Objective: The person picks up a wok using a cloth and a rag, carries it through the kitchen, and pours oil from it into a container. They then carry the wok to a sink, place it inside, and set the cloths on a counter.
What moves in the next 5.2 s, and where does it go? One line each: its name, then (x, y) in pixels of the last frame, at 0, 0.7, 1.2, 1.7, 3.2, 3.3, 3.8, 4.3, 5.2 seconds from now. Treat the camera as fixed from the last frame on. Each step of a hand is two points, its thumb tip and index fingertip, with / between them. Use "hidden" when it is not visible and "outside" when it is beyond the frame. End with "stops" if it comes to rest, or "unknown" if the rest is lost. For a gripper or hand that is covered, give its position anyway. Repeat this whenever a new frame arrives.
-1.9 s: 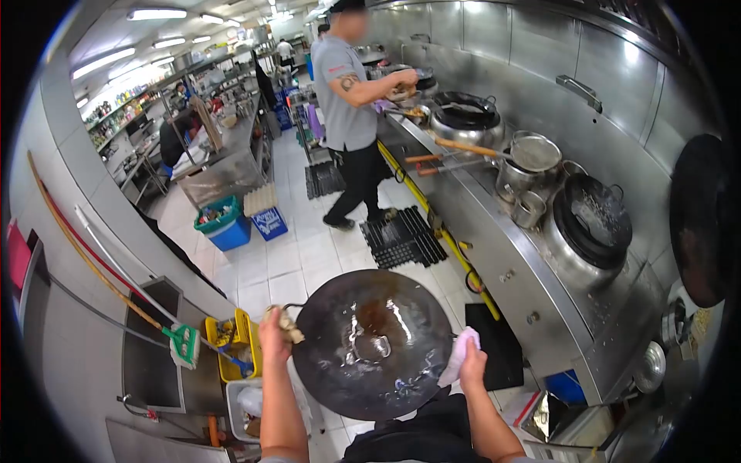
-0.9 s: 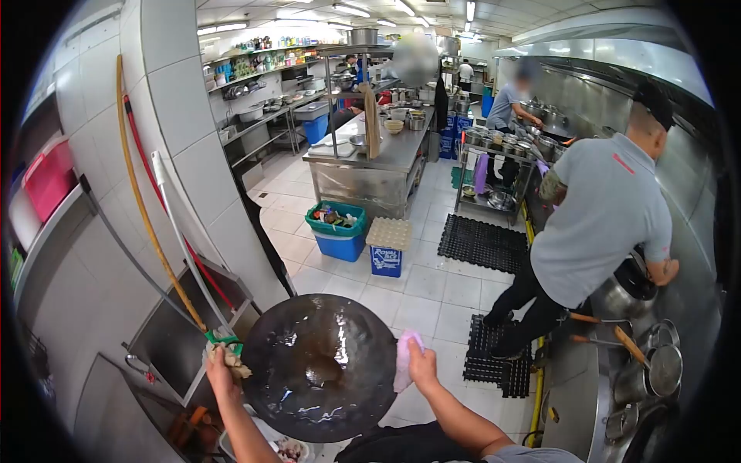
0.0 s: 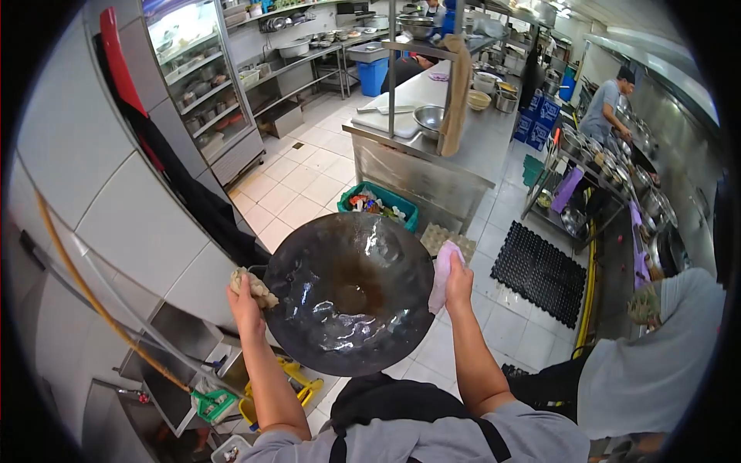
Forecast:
large black wok: (351, 294) (309, 142) (275, 115) (271, 93) (315, 48) (317, 47) (333, 38) (360, 31) (406, 28)
beige rag: (256, 289) (251, 146) (232, 121) (235, 99) (293, 51) (294, 50) (316, 38) (345, 30) (395, 26)
pink cloth: (443, 274) (365, 135) (319, 109) (304, 86) (335, 47) (336, 45) (350, 39) (376, 32) (418, 30)
left hand: (243, 275)/(245, 275) (245, 138)/(244, 142) (227, 115)/(227, 119) (232, 94)/(232, 97) (291, 47)/(293, 49) (293, 46)/(294, 48) (316, 35)/(316, 36) (345, 27)/(345, 28) (395, 24)/(396, 25)
right hand: (454, 254)/(445, 263) (370, 121)/(367, 133) (322, 97)/(320, 107) (308, 78)/(305, 86) (338, 44)/(336, 48) (339, 42)/(337, 46) (353, 36)/(350, 39) (378, 31)/(376, 32) (421, 28)/(419, 30)

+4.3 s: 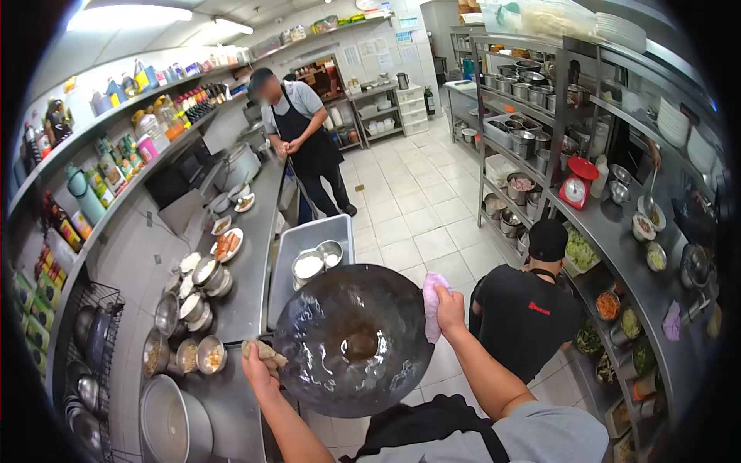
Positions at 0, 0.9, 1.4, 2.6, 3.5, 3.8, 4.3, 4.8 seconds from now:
large black wok: (354, 340) (397, 169) (412, 135) (401, 96) (409, 77) (409, 75) (424, 68) (440, 64)
beige rag: (267, 355) (347, 175) (373, 138) (378, 99) (390, 79) (392, 77) (411, 68) (427, 63)
pink cloth: (433, 304) (444, 161) (450, 130) (423, 92) (426, 76) (425, 73) (438, 68) (453, 64)
left hand: (251, 344)/(253, 340) (341, 167)/(341, 169) (369, 133)/(368, 135) (374, 96)/(375, 97) (388, 76)/(388, 78) (390, 74)/(390, 75) (410, 66)/(411, 67) (426, 60)/(427, 62)
right hand: (437, 290)/(433, 303) (449, 150)/(444, 159) (453, 121)/(450, 127) (425, 87)/(423, 91) (428, 73)/(427, 76) (427, 69)/(425, 72) (441, 65)/(440, 67) (455, 62)/(454, 64)

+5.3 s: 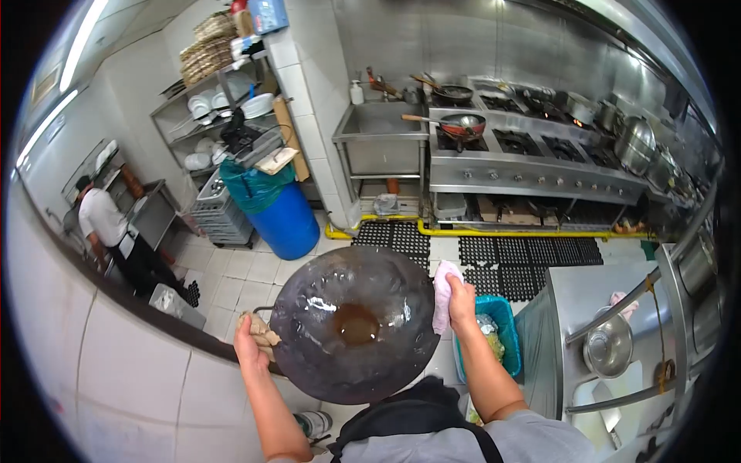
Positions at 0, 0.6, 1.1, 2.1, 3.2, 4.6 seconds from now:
large black wok: (355, 324) (369, 156) (354, 96) (373, 84) (387, 119) (422, 67)
beige rag: (262, 332) (297, 189) (311, 121) (366, 90) (366, 121) (498, 52)
pink cloth: (443, 295) (420, 157) (398, 101) (412, 84) (401, 182) (394, 264)
left hand: (246, 316)/(253, 314) (287, 176)/(291, 177) (305, 113)/(306, 114) (367, 87)/(362, 87) (365, 113)/(366, 115) (493, 44)/(498, 42)
right hand: (450, 275)/(441, 283) (422, 145)/(418, 154) (397, 92)/(397, 101) (411, 78)/(416, 83) (414, 178)/(404, 182) (397, 271)/(403, 268)

